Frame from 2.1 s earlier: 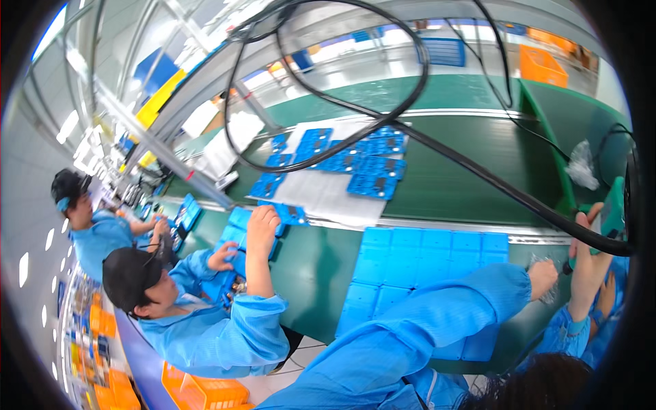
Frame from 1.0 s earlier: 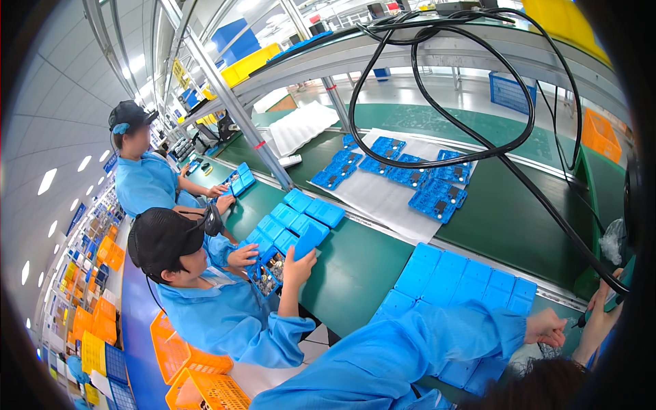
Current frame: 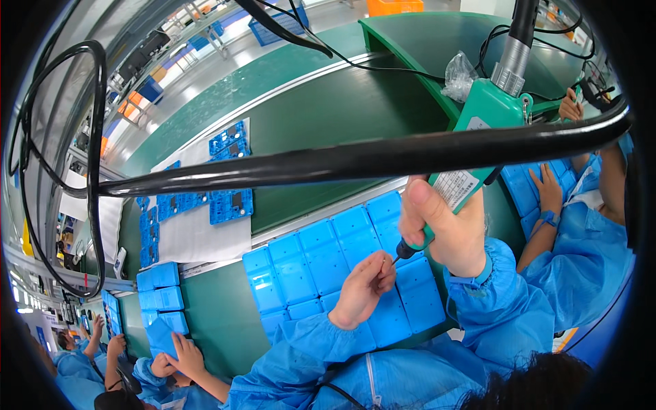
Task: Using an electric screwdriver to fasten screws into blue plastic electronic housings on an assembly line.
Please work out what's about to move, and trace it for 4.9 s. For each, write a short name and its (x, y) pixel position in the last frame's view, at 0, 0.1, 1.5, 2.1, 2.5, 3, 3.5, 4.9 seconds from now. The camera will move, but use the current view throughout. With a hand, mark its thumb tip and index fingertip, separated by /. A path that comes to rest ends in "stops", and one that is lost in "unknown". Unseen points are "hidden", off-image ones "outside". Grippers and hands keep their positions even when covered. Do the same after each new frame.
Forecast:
green electric screwdriver: (476, 138) (472, 132) (447, 150) (437, 152) (435, 165) (465, 154) (444, 162) (438, 203)
left hand: (382, 256)/(381, 273) (381, 254)/(385, 267) (401, 258)/(401, 239) (401, 260)/(401, 239) (395, 265)/(402, 237) (387, 273)/(396, 258) (345, 279)/(349, 277) (367, 295)/(363, 288)
right hand: (406, 188)/(419, 190) (401, 184)/(413, 184) (402, 169)/(411, 153) (396, 170)/(406, 149) (392, 186)/(403, 161) (413, 169)/(429, 166) (389, 189)/(404, 184) (355, 253)/(360, 230)

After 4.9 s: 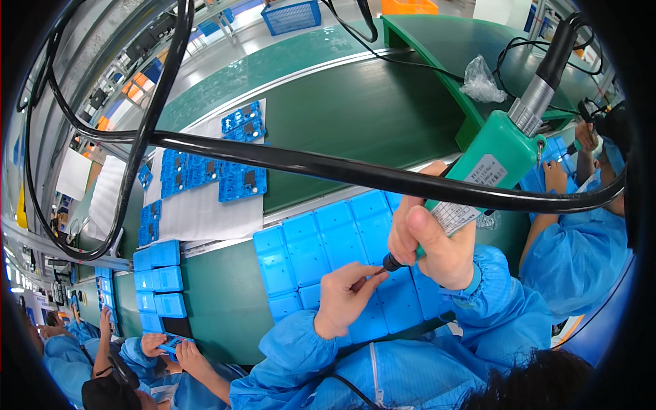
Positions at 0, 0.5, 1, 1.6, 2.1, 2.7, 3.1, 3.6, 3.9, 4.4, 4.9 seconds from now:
green electric screwdriver: (482, 172) (481, 188) (462, 163) (435, 163) (428, 149) (445, 155) (421, 167) (465, 188) (470, 206) (468, 203) (472, 183)
left hand: (385, 278)/(381, 271) (393, 275)/(387, 270) (396, 267)/(409, 261) (408, 266)/(410, 235) (403, 268)/(409, 237) (237, 281)/(243, 268) (225, 278)/(237, 275) (350, 265)/(360, 272) (363, 267)/(372, 264) (369, 269)/(375, 266) (379, 278)/(381, 271)
right hand: (406, 216)/(408, 196) (411, 230)/(415, 209) (408, 172)/(419, 173) (384, 185)/(399, 176) (382, 173)/(396, 174) (380, 175)/(394, 161) (356, 190)/(372, 173) (388, 223)/(392, 194) (391, 252)/(393, 213) (381, 256)/(389, 239) (400, 202)/(415, 181)

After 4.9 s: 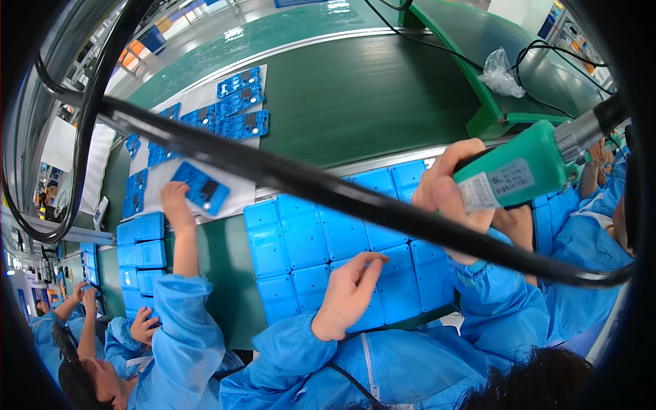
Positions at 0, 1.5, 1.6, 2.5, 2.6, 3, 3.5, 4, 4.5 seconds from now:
green electric screwdriver: (504, 174) (464, 168) (459, 168) (465, 185) (473, 186) (508, 206) (503, 213) (492, 211) (483, 189)
left hand: (381, 265)/(382, 257) (388, 256)/(387, 230) (387, 255)/(387, 230) (340, 231)/(371, 225) (341, 230)/(372, 223) (366, 253)/(383, 243) (376, 266)/(366, 267) (375, 266)/(366, 263) (359, 254)/(358, 232)
right hand: (426, 185)/(441, 163) (401, 179)/(412, 158) (399, 180)/(410, 160) (383, 226)/(393, 198) (388, 222)/(400, 198) (440, 235)/(433, 188) (431, 253)/(422, 203) (405, 254)/(415, 216) (403, 206)/(412, 183)

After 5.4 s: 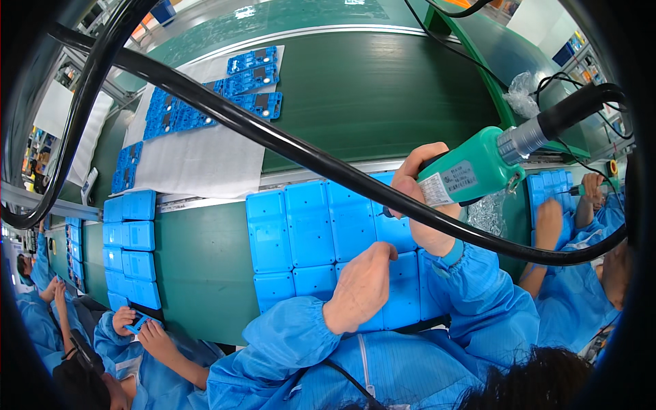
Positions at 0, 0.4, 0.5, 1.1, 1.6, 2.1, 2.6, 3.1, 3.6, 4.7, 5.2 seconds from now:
green electric screwdriver: (463, 172) (456, 176) (452, 179) (442, 169) (507, 164) (501, 208) (462, 165) (447, 171) (441, 157) (593, 178) hidden
left hand: (386, 261)/(392, 254) (407, 266)/(410, 256) (410, 264)/(413, 251) (407, 265)/(409, 249) (347, 251)/(356, 268) (348, 254)/(358, 274) (368, 270)/(362, 246) (366, 273)/(362, 246) (365, 271)/(363, 245) (493, 193)/(492, 199) (501, 187)/(498, 198)
right hand: (389, 185)/(406, 171) (380, 186)/(398, 173) (377, 191)/(396, 176) (371, 189)/(389, 165) (470, 164)/(448, 158) (438, 246)/(420, 209) (402, 167)/(407, 152) (371, 186)/(385, 169) (383, 177)/(399, 163) (555, 169)/(561, 159) unknown

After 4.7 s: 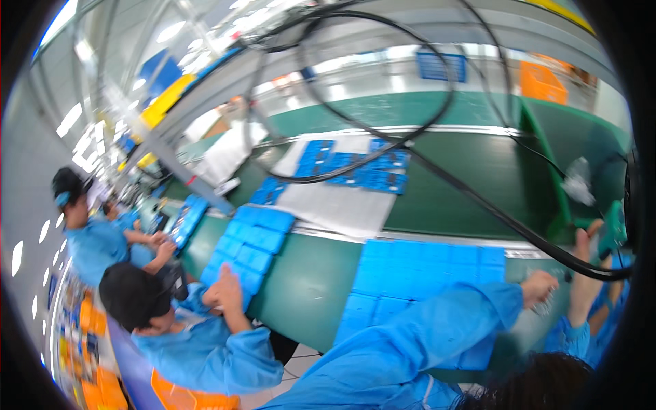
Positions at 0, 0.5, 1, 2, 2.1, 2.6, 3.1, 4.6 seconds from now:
green electric screwdriver: (612, 231) hidden hidden (464, 216) (459, 214) (468, 216) (477, 214) (446, 223)
left hand: (548, 275)/(546, 281) (555, 269)/(551, 279) (543, 260)/(534, 277) (403, 287)/(403, 300) (402, 287)/(406, 298) (404, 287)/(408, 297) (401, 292)/(404, 301) (432, 287)/(435, 299)

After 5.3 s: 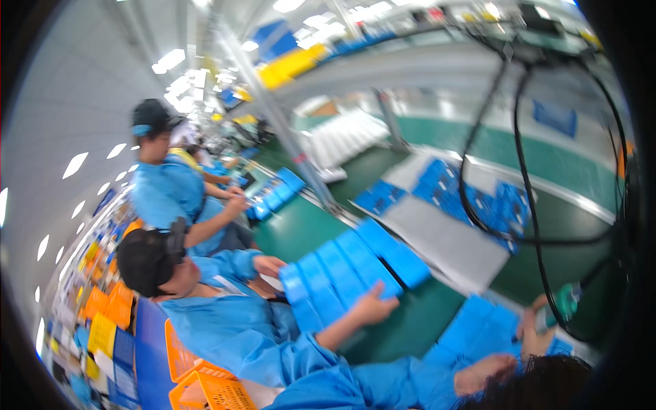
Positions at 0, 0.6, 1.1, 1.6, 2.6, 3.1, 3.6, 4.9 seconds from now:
green electric screwdriver: (559, 305) (582, 307) (577, 312) (572, 321) (575, 311) (570, 312) (553, 323) (585, 314)
left hand: (444, 321)/(457, 326) (433, 324)/(443, 313) (488, 349)/(487, 361) (485, 352)/(482, 367) (469, 358)/(469, 374) (475, 350)/(471, 363) (486, 345)/(490, 351) (481, 352)/(480, 360)
right hand: (530, 314)/(538, 309) (556, 303)/(557, 293) (552, 310)/(555, 299) (558, 311)/(562, 291) (541, 305)/(549, 300) (535, 308)/(544, 302) (513, 318)/(525, 313) (552, 316)/(549, 314)

